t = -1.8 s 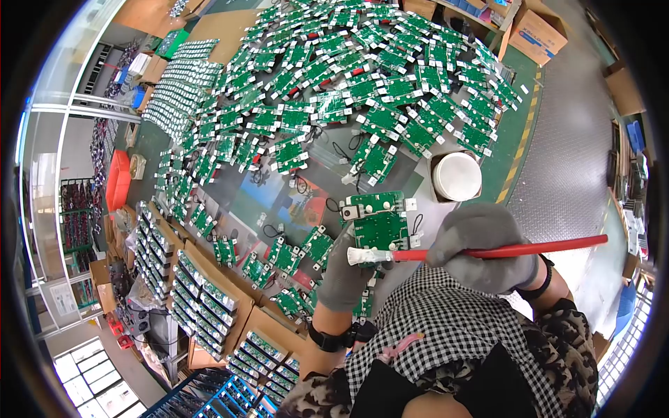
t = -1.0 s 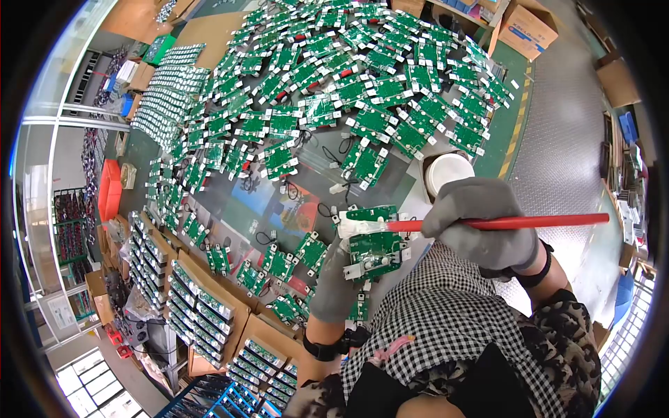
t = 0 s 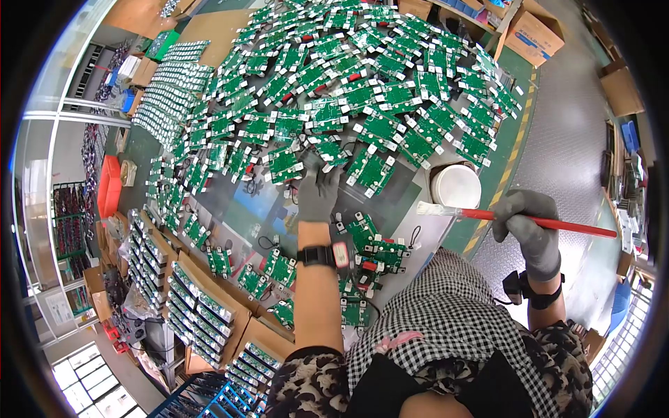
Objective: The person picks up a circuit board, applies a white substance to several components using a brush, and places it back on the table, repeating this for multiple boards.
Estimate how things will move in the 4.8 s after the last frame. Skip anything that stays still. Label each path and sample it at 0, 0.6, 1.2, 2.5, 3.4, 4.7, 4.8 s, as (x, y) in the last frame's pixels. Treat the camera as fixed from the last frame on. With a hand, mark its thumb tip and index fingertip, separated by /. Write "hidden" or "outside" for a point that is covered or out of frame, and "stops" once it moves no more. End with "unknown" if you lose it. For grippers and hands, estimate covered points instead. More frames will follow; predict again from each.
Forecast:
red-handled brush: (517, 219) (538, 218) (514, 193) (531, 239) (538, 241) (494, 294) (505, 288)
green circuit board: (385, 254) (398, 258) (401, 232) (421, 300) (400, 294) (357, 223) (354, 226)
left hand: (311, 166)/(322, 157) (389, 246)/(385, 228) (366, 245)/(363, 231) (386, 279)/(391, 251) (368, 275)/(374, 247) (344, 252)/(329, 227) (343, 255)/(326, 223)
right hand: (515, 220)/(502, 218) (530, 214)/(515, 211) (489, 196)/(484, 199) (500, 262)/(487, 259) (501, 264)/(490, 259) (463, 288)/(457, 287) (470, 286)/(463, 284)

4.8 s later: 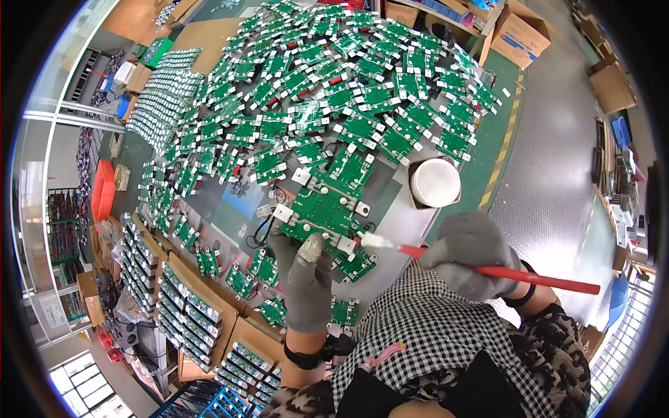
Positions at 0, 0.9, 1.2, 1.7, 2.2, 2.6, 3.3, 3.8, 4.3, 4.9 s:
red-handled brush: (479, 269) (500, 232) (528, 219) (507, 193) (489, 165) (506, 195) (522, 209) (522, 215) (517, 188) (456, 293)
green circuit board: (322, 212) (382, 221) (384, 209) stops
green circuit board: (336, 223) (336, 223) (336, 223) (332, 230) (311, 232) (375, 238) (376, 275) (361, 270) (361, 263) (307, 212)
left hand: (313, 241)/(300, 213) (381, 230)/(373, 208) (378, 227)/(359, 203) (341, 250)/(331, 224) (269, 238)/(296, 212) (333, 228)/(374, 215) (362, 291)/(366, 259) (338, 257)/(362, 252) (326, 239)/(368, 240) (291, 235)/(303, 193)
right hand: (441, 268)/(432, 265) (481, 225)/(463, 228) (514, 206)/(497, 209) (481, 194)/(473, 195) (473, 177)/(466, 181) (521, 187)/(492, 190) (476, 230)/(459, 231) (477, 242)/(460, 244) (477, 218)/(463, 218) (422, 281)/(415, 280)

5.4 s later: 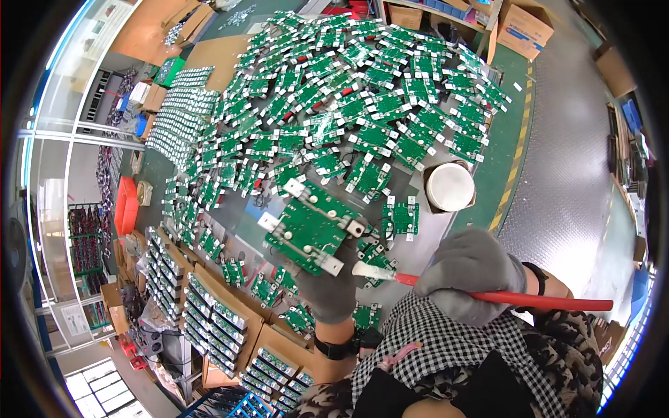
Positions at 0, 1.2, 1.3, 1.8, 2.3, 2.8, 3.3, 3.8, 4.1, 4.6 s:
red-handled brush: (483, 295) (449, 259) (450, 257) (509, 195) (495, 182) (508, 187) (504, 218) (511, 219) (511, 224) (517, 245)
green circuit board: (311, 227) (274, 231) (291, 215) (325, 200) stops
green circuit board: (357, 233) (357, 233) (357, 233) (357, 233) (357, 233) (363, 231) (368, 266) (375, 301) (374, 302) (364, 293)
left hand: (345, 240)/(303, 215) (296, 229)/(285, 220) (304, 217)/(293, 208) (314, 225)/(303, 225) (350, 241)/(336, 235) (352, 242)/(333, 231) (348, 253)/(343, 232) (369, 275)/(377, 258) (369, 275)/(378, 259) (356, 270)/(367, 254)
right hand: (442, 285)/(431, 285) (421, 256)/(413, 256) (425, 253)/(413, 255) (486, 187)/(475, 187) (474, 181)/(466, 184) (501, 179)/(490, 184) (489, 223)/(468, 218) (461, 252)/(447, 249) (458, 257)/(448, 254) (464, 280)/(456, 280)

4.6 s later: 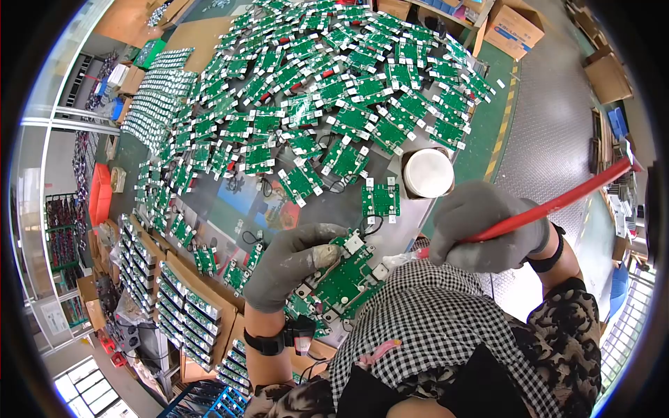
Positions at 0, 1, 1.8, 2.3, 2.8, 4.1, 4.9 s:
red-handled brush: (509, 225) (481, 272) (480, 257) (493, 233) (511, 182) (486, 169) (508, 233)
green circuit board: (343, 278) (311, 205) (307, 218) (310, 224) (334, 214) stops
green circuit board: (352, 253) (352, 253) (352, 253) (352, 253) (352, 253) (331, 255) (364, 286)
left hand: (334, 252)/(345, 237) (288, 229)/(281, 209) (280, 241)/(275, 215) (295, 230)/(291, 218) (334, 245)/(320, 233) (314, 239)/(317, 228) (371, 255)/(372, 240)
right hand: (453, 261)/(444, 262) (425, 263)/(416, 264) (437, 243)/(424, 243) (457, 226)/(443, 226) (480, 178)/(473, 175) (482, 163)/(470, 169) (476, 250)/(466, 247)

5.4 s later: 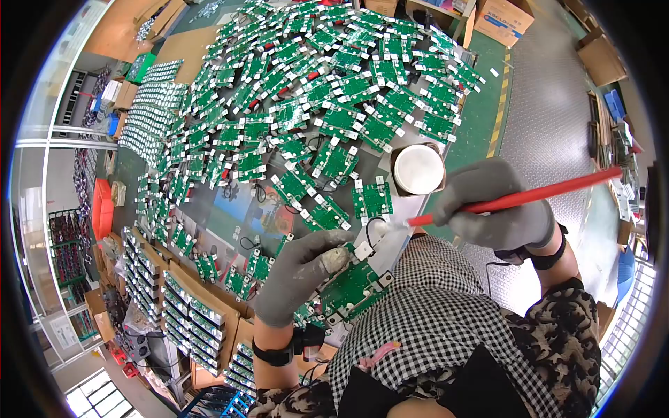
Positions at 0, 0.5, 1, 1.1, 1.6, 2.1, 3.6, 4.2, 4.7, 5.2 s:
red-handled brush: (500, 203) (500, 233) (481, 243) (473, 260) (463, 277) (476, 240) (478, 166) (455, 161) (484, 179) (479, 239)
green circuit board: (350, 286) (341, 277) (306, 208) (303, 203) (307, 207) (306, 210) (370, 244) stops
green circuit board: hidden hidden hidden hidden hidden hidden (293, 255) (273, 252) (336, 260) (346, 293)
left hand: (345, 254)/(351, 238) (329, 247)/(337, 232) (299, 223)/(290, 193) (291, 222)/(277, 193) (298, 222)/(283, 205) (294, 224)/(283, 207) (286, 255)/(278, 246) (261, 258)/(259, 252) (312, 244)/(316, 220) (342, 267)/(345, 240)
right hand: (458, 227)/(452, 226) (462, 252)/(454, 254) (462, 248)/(443, 240) (445, 257)/(429, 253) (429, 263)/(419, 266) (447, 232)/(437, 234) (464, 160)/(455, 164) (436, 159)/(430, 163) (504, 166)/(473, 171) (461, 245)/(443, 238)

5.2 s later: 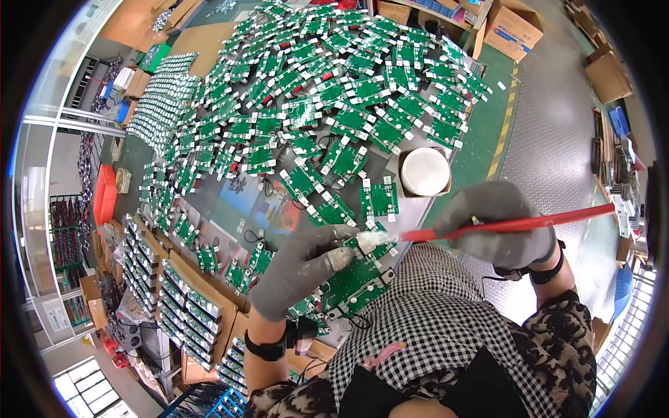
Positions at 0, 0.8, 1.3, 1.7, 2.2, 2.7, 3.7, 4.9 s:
red-handled brush: (486, 228) (499, 240) (492, 240) (496, 229) (481, 256) (495, 247) (438, 227) (471, 159)
green circuit board: (353, 282) (343, 277) (342, 276) (331, 212) (325, 204) (322, 213) (276, 227) (267, 203)
left hand: (351, 254)/(354, 231) (339, 249)/(344, 231) (337, 248)/(344, 231) (307, 223)/(306, 200) (312, 229)/(306, 200) (305, 239)/(304, 207) (262, 248)/(263, 225) (260, 258)/(257, 254)
right hand: (469, 234)/(452, 226) (476, 252)/(466, 253) (464, 263)/(453, 262) (480, 240)/(467, 235) (461, 255)/(449, 254) (475, 247)/(463, 244) (418, 232)/(407, 230) (454, 159)/(447, 161)

